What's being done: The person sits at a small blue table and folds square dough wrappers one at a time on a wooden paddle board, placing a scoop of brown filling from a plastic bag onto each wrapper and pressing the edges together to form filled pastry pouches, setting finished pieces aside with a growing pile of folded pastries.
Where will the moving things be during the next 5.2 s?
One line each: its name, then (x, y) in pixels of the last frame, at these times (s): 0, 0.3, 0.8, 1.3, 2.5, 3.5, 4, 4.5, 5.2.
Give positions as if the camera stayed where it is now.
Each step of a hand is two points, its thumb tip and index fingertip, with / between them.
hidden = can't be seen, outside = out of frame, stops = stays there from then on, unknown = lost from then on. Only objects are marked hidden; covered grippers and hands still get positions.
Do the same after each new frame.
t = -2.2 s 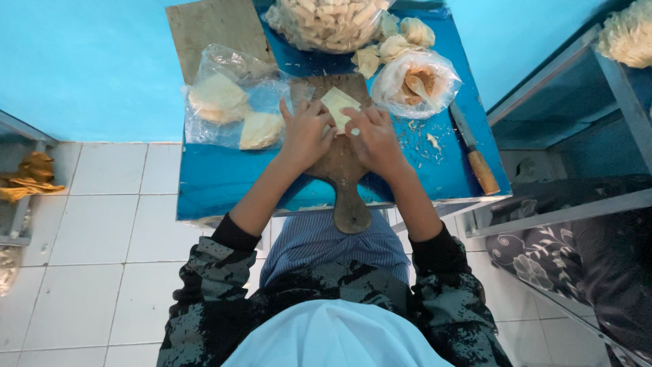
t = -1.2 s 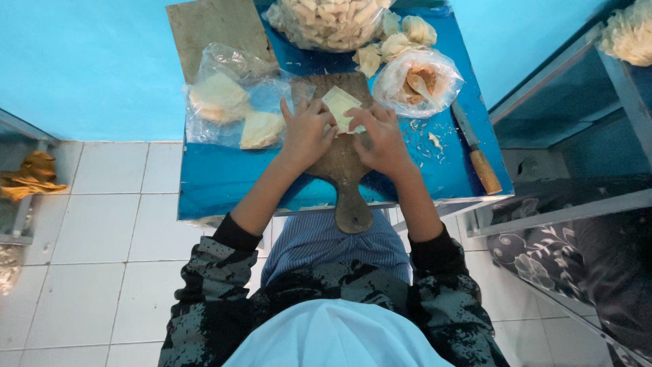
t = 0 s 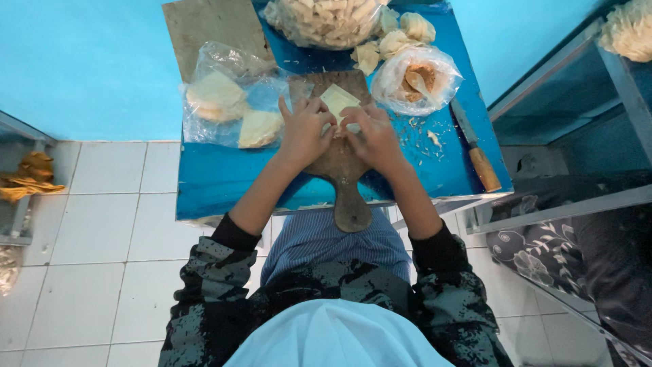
small white plastic spoon: (419, 84) (419, 84) (419, 84) (419, 84) (419, 84) (428, 80) (423, 82) (430, 83) (363, 110)
left hand: (332, 130)/(331, 127) (331, 129)/(331, 126) (331, 124)/(329, 120) (332, 127)/(327, 98) (347, 112)/(333, 86) (347, 118)/(335, 97) (344, 117)/(332, 99) (329, 134)/(315, 113) (325, 135)/(315, 128)
right hand: (348, 134)/(346, 117) (346, 128)/(340, 106) (341, 126)/(341, 109) (343, 117)/(346, 90) outside (447, 76)/(458, 58) (439, 70)/(455, 53) (455, 73)/(473, 55) (388, 101)/(401, 82)

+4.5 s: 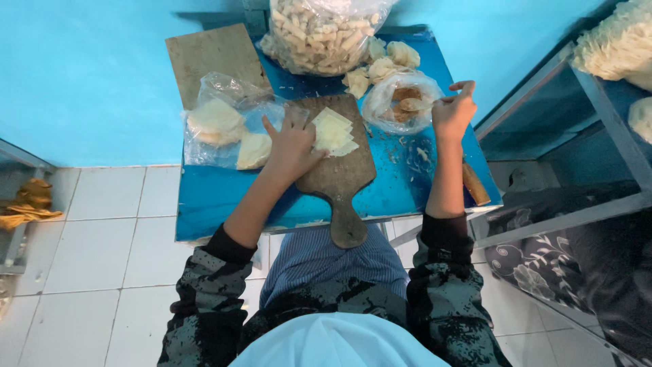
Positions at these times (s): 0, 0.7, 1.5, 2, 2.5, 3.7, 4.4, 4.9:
small white plastic spoon: (419, 104) (357, 131) (349, 135) (422, 103) (406, 106) stops
left hand: (325, 154)/(311, 134) (320, 155)/(311, 149) (325, 144)/(320, 135) (330, 141)/(330, 138) (332, 149)/(328, 137) (336, 160)/(331, 149) (329, 145)/(333, 138) (328, 146)/(332, 144)
right hand: (442, 94)/(457, 78) (380, 121)/(392, 104) (369, 132)/(378, 120) (440, 102)/(451, 86) (356, 150)/(355, 125) (346, 144)/(346, 122) (345, 140)/(340, 114) (344, 138)/(344, 114)

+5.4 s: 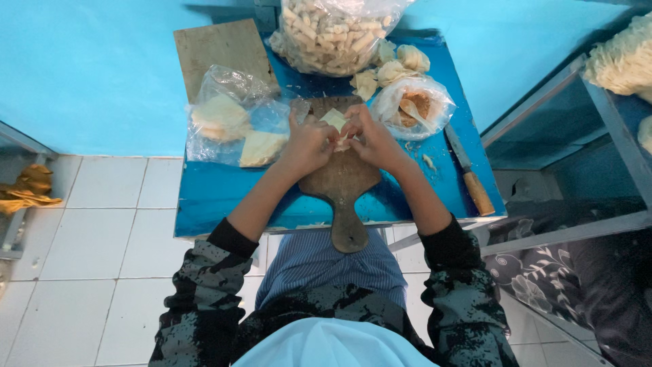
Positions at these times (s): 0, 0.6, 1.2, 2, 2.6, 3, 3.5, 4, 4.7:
pale square dough wrapper: (335, 122) (339, 123) (339, 127) (338, 124) (342, 125) (372, 96) (414, 55) hidden hidden
left hand: (331, 146)/(333, 143) (331, 144)/(333, 142) (333, 145)/(333, 141) (331, 139)/(333, 136) (340, 128)/(330, 104) (336, 114)/(323, 96) (340, 120)/(328, 102) (343, 129)/(330, 113) (335, 132)/(320, 117)
right hand: (347, 143)/(349, 116) (350, 140)/(346, 114) (346, 143)/(342, 123) (343, 141)/(342, 125) (345, 126)/(359, 97) (368, 151)/(355, 123) (403, 56)/(422, 27) (426, 100)/(434, 90) (447, 95)/(462, 81)

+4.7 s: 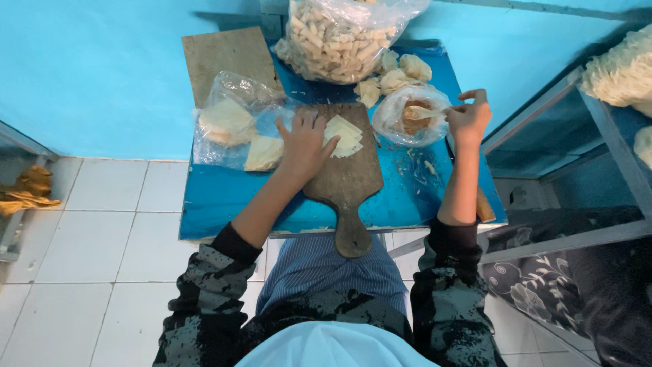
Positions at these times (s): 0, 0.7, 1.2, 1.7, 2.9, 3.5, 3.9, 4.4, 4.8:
small white plastic spoon: (423, 113) (357, 136) (350, 136) (426, 114) (416, 116) stops
left hand: (337, 138)/(322, 123) (324, 151)/(323, 140) (330, 141)/(327, 132) (335, 146)/(337, 137) (337, 149)/(339, 147) (337, 148)/(346, 134) (337, 149)/(343, 144) (338, 153)/(343, 149) (336, 146)/(339, 144)
right hand: (447, 104)/(462, 91) (381, 127)/(390, 111) (381, 135)/(382, 123) (451, 106)/(459, 93) (358, 141)/(358, 119) (354, 144)/(353, 124) (350, 151)/(353, 122) (353, 145)/(355, 124) (355, 144)/(361, 120)

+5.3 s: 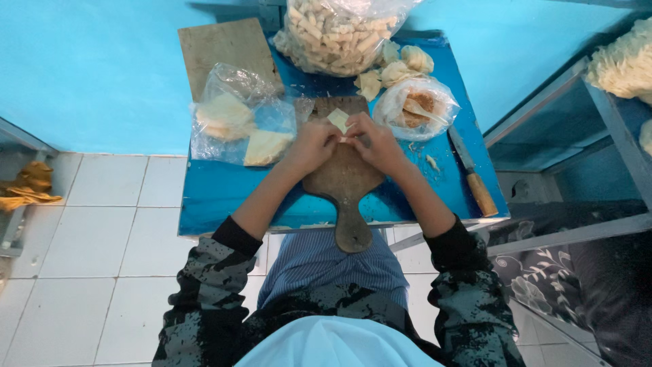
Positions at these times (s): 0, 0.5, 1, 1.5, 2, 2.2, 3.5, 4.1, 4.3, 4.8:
right hand: (349, 142)/(350, 126) (348, 136)/(348, 116) (352, 133)/(354, 112) (357, 139)/(359, 114) (358, 134)/(361, 109) (355, 135)/(360, 108) (350, 136)/(348, 114) (353, 142)/(355, 125) (348, 142)/(347, 131) (353, 143)/(345, 132)

